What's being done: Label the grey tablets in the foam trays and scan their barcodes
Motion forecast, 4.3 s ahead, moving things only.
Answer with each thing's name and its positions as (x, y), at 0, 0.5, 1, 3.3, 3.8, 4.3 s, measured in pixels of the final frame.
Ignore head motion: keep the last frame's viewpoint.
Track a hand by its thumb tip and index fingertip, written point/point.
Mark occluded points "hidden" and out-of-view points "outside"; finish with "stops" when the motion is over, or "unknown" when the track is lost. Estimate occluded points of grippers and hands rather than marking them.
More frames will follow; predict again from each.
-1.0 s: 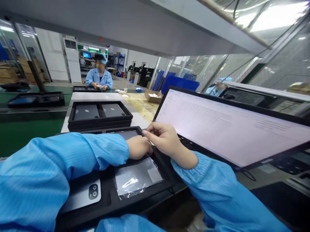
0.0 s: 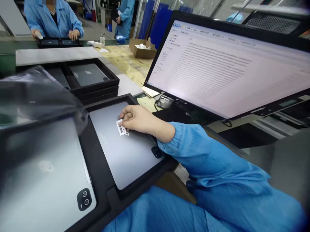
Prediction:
black foam tray with two grey tablets: (90, 158) (90, 158) (90, 158) hidden (67, 77) (67, 77)
black foam tray with two grey tablets: hidden hidden hidden (98, 159) (104, 153) (83, 163)
white barcode label: (122, 127) (122, 127) (126, 118) hidden hidden hidden
black and green barcode scanner: hidden hidden hidden hidden (154, 121) (97, 124)
right hand: (120, 125)/(121, 120) (122, 127)/(120, 120) (121, 116)/(123, 110) unknown

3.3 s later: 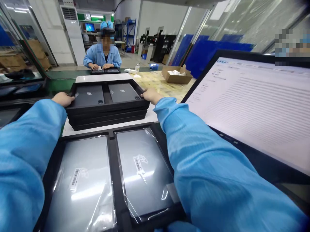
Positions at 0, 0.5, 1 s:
black foam tray with two grey tablets: (114, 177) (122, 176) (105, 184)
black and green barcode scanner: hidden (186, 157) (126, 149)

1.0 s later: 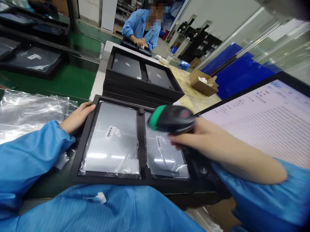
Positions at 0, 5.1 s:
black and green barcode scanner: (172, 121) (193, 153)
right hand: (167, 135)/(171, 136) (214, 161)/(221, 166)

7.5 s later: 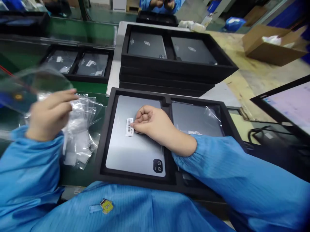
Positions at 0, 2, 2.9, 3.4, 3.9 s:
clear plastic film: (199, 129) (202, 149) (192, 131) (121, 127) (62, 124)
white barcode label: (194, 133) (194, 133) (198, 136) (199, 136) (195, 137)
left hand: (82, 109)/(85, 107) (229, 132)/(222, 135) (182, 116)/(186, 116) unknown
right hand: (129, 127)/(137, 119) (306, 120)/(303, 127) (199, 136)/(205, 129) (202, 138)/(205, 127) (194, 136)/(199, 128)

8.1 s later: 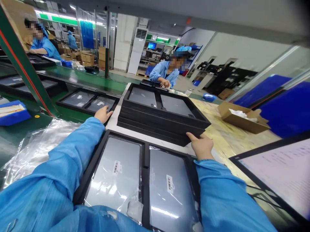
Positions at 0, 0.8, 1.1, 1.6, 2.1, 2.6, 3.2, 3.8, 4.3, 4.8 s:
black foam tray with two grey tablets: (89, 102) (94, 75) (93, 132) (100, 149) (145, 185) (145, 182) (139, 182) stops
clear plastic film: (77, 99) hidden hidden (82, 133) (114, 168) (116, 171) (116, 171) (110, 174) (100, 166) (98, 169)
left hand: (114, 113)/(112, 109) (76, 79)/(71, 74) (99, 179)/(93, 173) unknown
right hand: (187, 132)/(191, 135) (162, 155)/(167, 128) (160, 154)/(139, 135) (128, 174)/(136, 158) (221, 209)/(210, 199) (215, 208)/outside (159, 194)/(156, 185) (126, 158)/(134, 155) (108, 140)/(117, 140) (114, 163)/(120, 161)

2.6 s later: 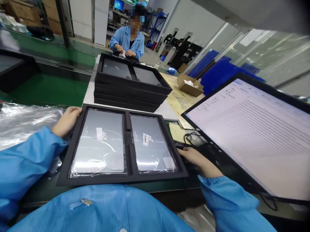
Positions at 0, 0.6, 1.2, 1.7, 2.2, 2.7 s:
clear plastic film: (101, 142) (101, 142) (98, 144) (85, 140) (84, 144) (77, 145)
white barcode label: (99, 134) (99, 134) (99, 134) (99, 134) (100, 134) (107, 127)
left hand: (79, 107)/(80, 109) (82, 115)/(83, 116) (85, 116)/(86, 117) (87, 130)/(83, 137) (80, 135)/(71, 142) (78, 134)/(69, 142)
right hand: (171, 146)/(179, 155) (138, 145)/(135, 141) (109, 128)/(115, 123) (87, 115)/(96, 113) (98, 136)/(103, 134) (107, 128)/(111, 131)

